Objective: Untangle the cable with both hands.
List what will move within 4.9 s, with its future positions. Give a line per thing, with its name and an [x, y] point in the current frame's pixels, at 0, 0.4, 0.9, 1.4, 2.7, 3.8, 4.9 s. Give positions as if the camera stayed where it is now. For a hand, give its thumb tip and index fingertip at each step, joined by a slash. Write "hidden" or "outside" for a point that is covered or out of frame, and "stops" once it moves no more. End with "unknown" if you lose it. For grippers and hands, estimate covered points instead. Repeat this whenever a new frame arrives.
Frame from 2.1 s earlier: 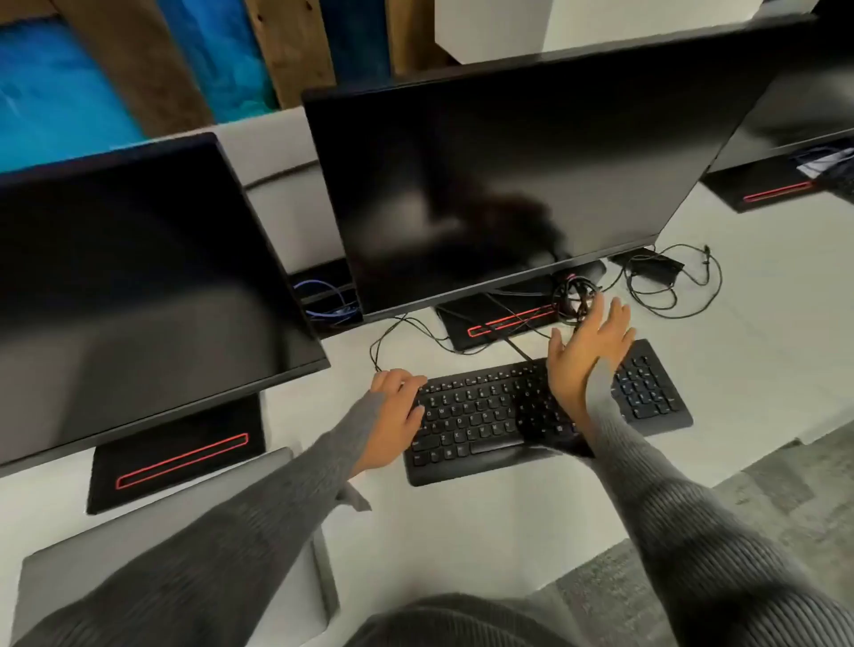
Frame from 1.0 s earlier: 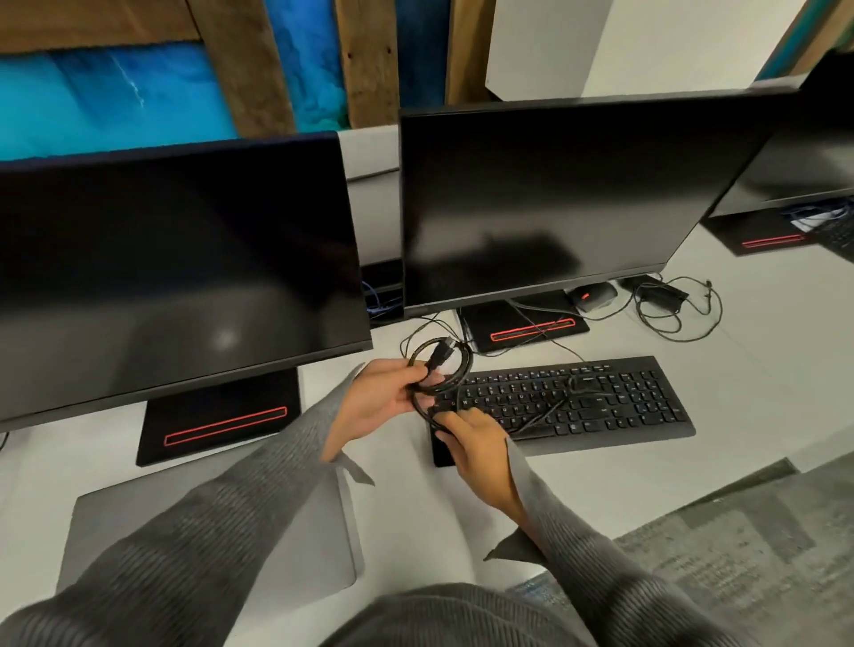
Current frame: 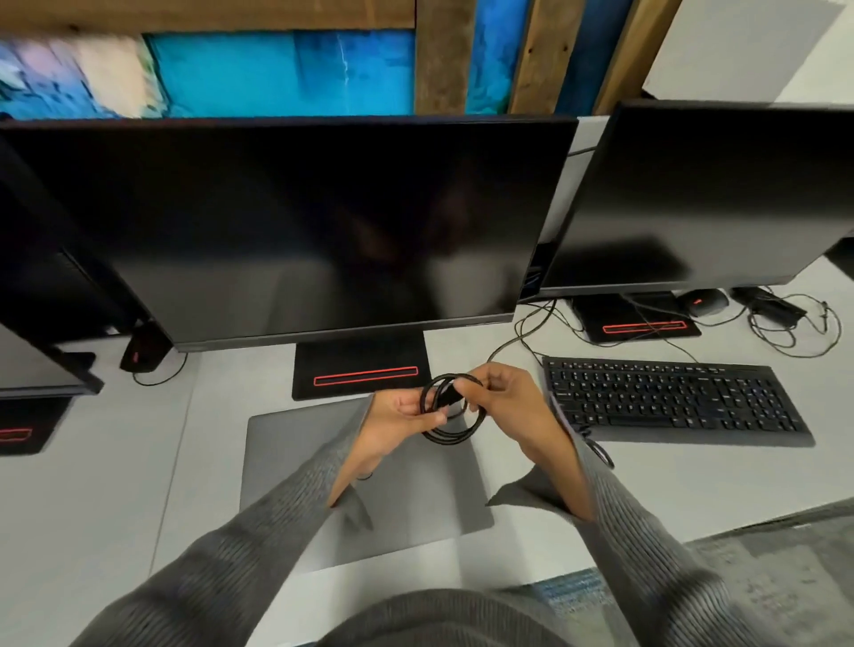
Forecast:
black HDMI cable: [456, 430] [465, 420] [480, 392] [460, 391] [407, 449] [384, 459] [437, 461]
left hand: [446, 419]/[454, 397] [444, 405]/[457, 399] [438, 376]/[436, 362] [457, 400]/[451, 389] [360, 403]/[360, 389] [332, 427]/[339, 417] [370, 387]/[380, 379]
right hand: [457, 383]/[463, 391] [466, 374]/[469, 374] [495, 345]/[498, 363] [466, 355]/[462, 325] [362, 391]/[369, 363] [350, 375]/[339, 377] [377, 375]/[365, 387]

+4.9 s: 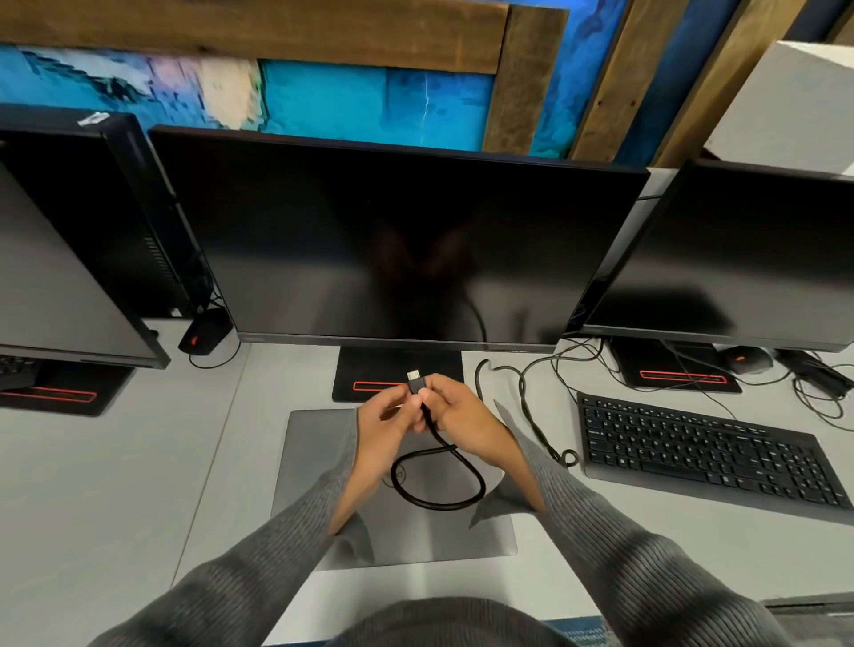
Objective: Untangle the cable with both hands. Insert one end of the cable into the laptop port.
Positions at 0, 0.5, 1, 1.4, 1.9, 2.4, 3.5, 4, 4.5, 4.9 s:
black HDMI cable: [474, 478] [457, 470] [515, 543] [586, 596] [623, 513] [648, 449] [618, 463] [617, 470] [618, 466] [611, 468]
left hand: [419, 397]/[428, 390] [399, 391]/[404, 388] [393, 400]/[398, 398] [463, 427]/[466, 421] [526, 418]/[533, 412] [500, 449]/[489, 421] [492, 467]/[472, 418] [491, 476]/[471, 411] stops
right hand: [424, 387]/[411, 396] [421, 421]/[446, 448] [516, 496]/[560, 507] [503, 449]/[508, 456] [531, 409]/[510, 417] [530, 433]/[524, 429] [510, 445]/[506, 433] [515, 446]/[509, 435] [515, 445]/[510, 435] [515, 436]/[509, 435]

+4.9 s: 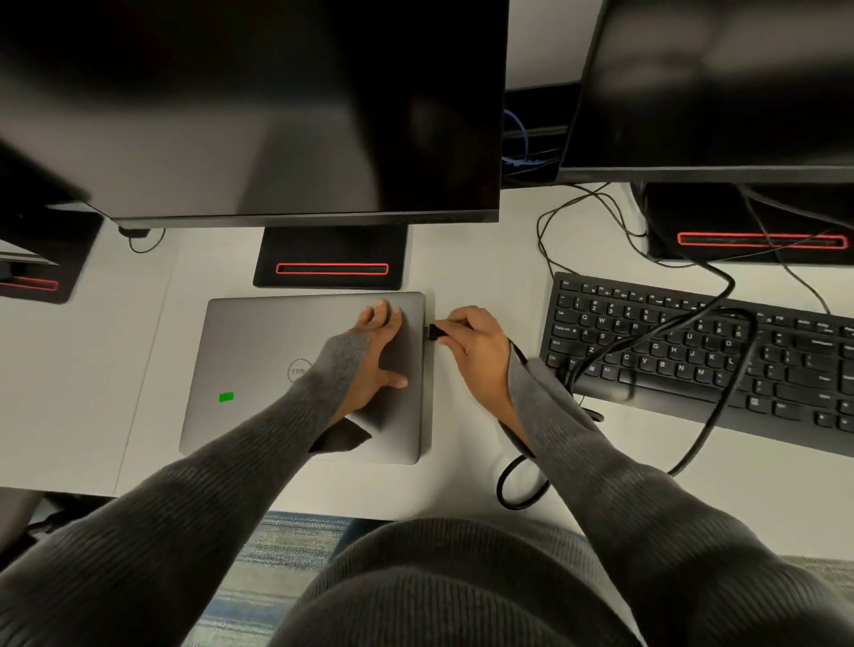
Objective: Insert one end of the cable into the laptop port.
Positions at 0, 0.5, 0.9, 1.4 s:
right hand: [456, 329]/[453, 326] [449, 319]/[440, 335] [441, 333]/[443, 330] [437, 333]/[436, 316]

